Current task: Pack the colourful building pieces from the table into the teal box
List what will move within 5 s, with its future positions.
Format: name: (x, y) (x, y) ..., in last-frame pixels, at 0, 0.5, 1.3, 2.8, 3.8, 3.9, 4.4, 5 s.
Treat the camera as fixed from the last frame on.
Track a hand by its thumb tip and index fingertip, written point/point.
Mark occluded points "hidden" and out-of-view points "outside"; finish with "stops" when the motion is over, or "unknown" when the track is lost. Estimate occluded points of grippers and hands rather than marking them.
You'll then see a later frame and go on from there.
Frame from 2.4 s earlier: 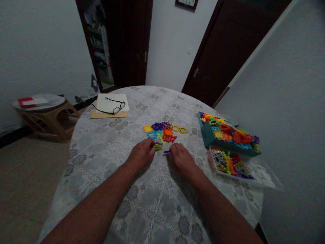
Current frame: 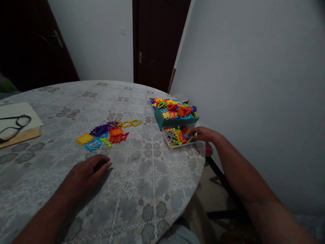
stack of orange square pieces: (116, 134) (116, 134) (116, 134) (81, 155) (76, 156) (76, 156) (85, 156) (91, 157)
blue square frame piece: (93, 144) (93, 144) (93, 144) (93, 144) (94, 148) (96, 150) (89, 154) (84, 157)
left hand: (111, 165)/(109, 164) (110, 164)/(109, 164) (101, 160)/(103, 163) (79, 157)/(74, 150) (69, 156)/(64, 151) (71, 157)/(65, 151) (84, 160)/(78, 152) (83, 157)/(84, 151)
right hand: (195, 139)/(190, 137) (194, 127)/(189, 127) (128, 136)/(124, 128) (106, 156)/(112, 145) (94, 163)/(90, 155) (95, 162)/(92, 158) (93, 162)/(84, 158) (106, 146)/(97, 139)

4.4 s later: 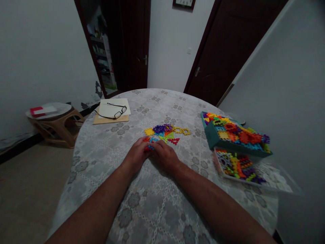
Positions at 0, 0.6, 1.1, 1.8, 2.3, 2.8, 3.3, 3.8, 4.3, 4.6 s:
purple square frame piece: hidden (166, 127) (167, 129) (152, 144) (147, 145) (149, 147) hidden hidden hidden hidden
purple square frame piece: hidden hidden hidden (156, 130) (156, 130) (157, 131) (150, 147) stops
yellow square frame piece: (171, 129) (171, 129) (171, 129) (171, 129) (171, 129) (171, 129) (171, 129) (171, 130) (171, 131) (167, 134)
left hand: (151, 147)/(149, 139) (150, 144)/(151, 140) (149, 146)/(149, 138) (152, 146)/(154, 139) (149, 147)/(149, 139) (150, 145)/(151, 139) (152, 144)/(154, 140) (153, 147)/(153, 137) (152, 142)/(154, 140) (153, 139)/(155, 139)
right hand: (153, 151)/(149, 145) (164, 142)/(161, 134) (170, 132)/(169, 129) (157, 150)/(155, 147) (160, 136)/(158, 131) (161, 135)/(160, 134) (156, 155)/(152, 152) (168, 141)/(165, 136) (173, 133)/(171, 132) (167, 139)/(164, 136)

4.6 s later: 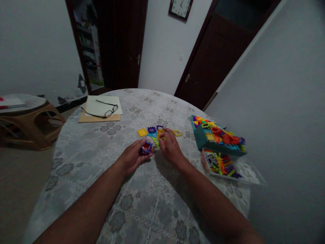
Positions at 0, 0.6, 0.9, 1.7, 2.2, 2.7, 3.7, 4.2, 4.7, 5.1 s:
yellow square frame piece: (161, 136) (157, 146) (159, 147) (187, 137) (218, 131) (213, 133) (213, 136) stops
yellow square frame piece: (178, 134) (178, 134) (178, 134) (178, 134) (178, 134) (178, 134) (178, 134) (179, 133) (148, 147) (146, 145)
left hand: (148, 140)/(149, 140) (156, 149)/(153, 136) (157, 150)/(152, 135) (161, 150)/(154, 140) (162, 154)/(157, 144) (161, 156)/(159, 148) (150, 146)/(151, 146) (153, 146)/(152, 145) (151, 145)/(150, 140) (148, 147)/(147, 140)
right hand: (161, 140)/(159, 137) (154, 148)/(153, 140) (153, 151)/(152, 143) (184, 133)/(181, 133) (219, 128)/(220, 128) (212, 133)/(214, 129) (176, 136)/(178, 129) (179, 135)/(183, 128) (154, 148)/(150, 137) (172, 137)/(170, 134)

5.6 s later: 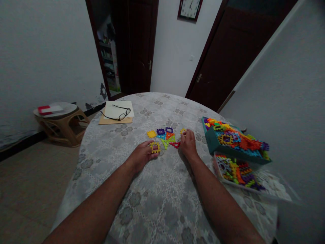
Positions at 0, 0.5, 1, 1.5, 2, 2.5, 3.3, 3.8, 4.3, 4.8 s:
yellow square frame piece: (183, 132) (153, 148) (152, 146) (153, 147) hidden hidden hidden hidden hidden hidden
purple square lattice piece: (160, 131) (160, 131) (160, 131) (160, 133) (153, 145) (152, 146) (152, 149) hidden hidden hidden
purple square frame piece: (169, 130) (169, 130) (169, 130) (169, 130) (169, 130) (169, 130) (158, 145) (145, 142) (139, 139) (152, 148)
solid yellow square piece: (152, 134) (152, 134) (152, 134) (152, 134) (152, 134) (152, 134) (152, 134) (152, 134) (150, 135) (156, 142)
left hand: (155, 150)/(154, 141) (156, 150)/(158, 141) (154, 147)/(153, 140) (152, 147)/(154, 140) (155, 145)/(156, 142) (154, 148)/(153, 139) (153, 141)/(156, 141) (145, 142)/(145, 135) (140, 140)/(138, 133) (155, 147)/(154, 141)
right hand: (182, 135)/(181, 134) (153, 155)/(151, 149) (165, 137)/(164, 132) (161, 135)/(161, 131) (156, 152)/(152, 141) (171, 130)/(168, 126) (162, 142)/(162, 140) (157, 135)/(154, 132) (151, 138)/(154, 134) (155, 149)/(157, 145)

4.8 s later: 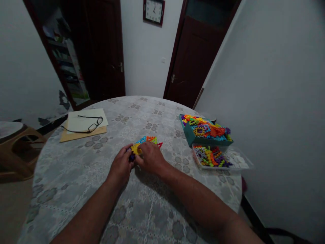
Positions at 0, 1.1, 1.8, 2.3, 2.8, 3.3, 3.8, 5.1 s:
solid yellow square piece: (136, 149) (159, 147) (218, 122) (216, 123) (216, 124) (217, 125) stops
red triangle piece: (159, 145) (159, 145) (159, 145) (159, 145) (159, 145) (159, 145) (157, 145) (137, 149)
left hand: (136, 155)/(134, 148) (153, 149)/(151, 145) (154, 151)/(152, 150) (154, 151)/(152, 151) (154, 152)/(152, 151) (143, 148)/(144, 147) (139, 148)/(140, 147) (134, 150)/(137, 149)
right hand: (136, 156)/(138, 152) (163, 148)/(160, 141) (220, 122)/(217, 123) (219, 124)/(218, 125) (220, 124)/(219, 125) (220, 127)/(217, 125) (160, 149)/(158, 145) (153, 156)/(153, 154)

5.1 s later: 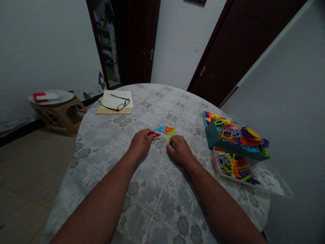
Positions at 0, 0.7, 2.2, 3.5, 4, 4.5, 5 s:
red triangle piece: (155, 135) (161, 141) (164, 144) (165, 143) (158, 139) (158, 139) hidden
lime green triangle piece: (169, 140) (163, 145) (165, 150) (166, 145) (161, 141) stops
lime green triangle piece: (172, 132) (172, 132) (166, 139) (166, 142) (162, 139) stops
orange triangle piece: (169, 129) (169, 129) (169, 129) (169, 129) (168, 129) (174, 138) (164, 142)
left hand: (153, 135)/(155, 135) (159, 140)/(163, 140) (159, 146)/(163, 137) (162, 147)/(162, 145) (156, 142)/(156, 142) (157, 143)/(158, 140) (159, 144)/(159, 141)
right hand: (169, 145)/(169, 144) (166, 147)/(163, 144) (167, 139)/(167, 143) (169, 146)/(169, 146) (172, 131)/(169, 125) (175, 141)/(173, 140) (166, 142)/(165, 141)

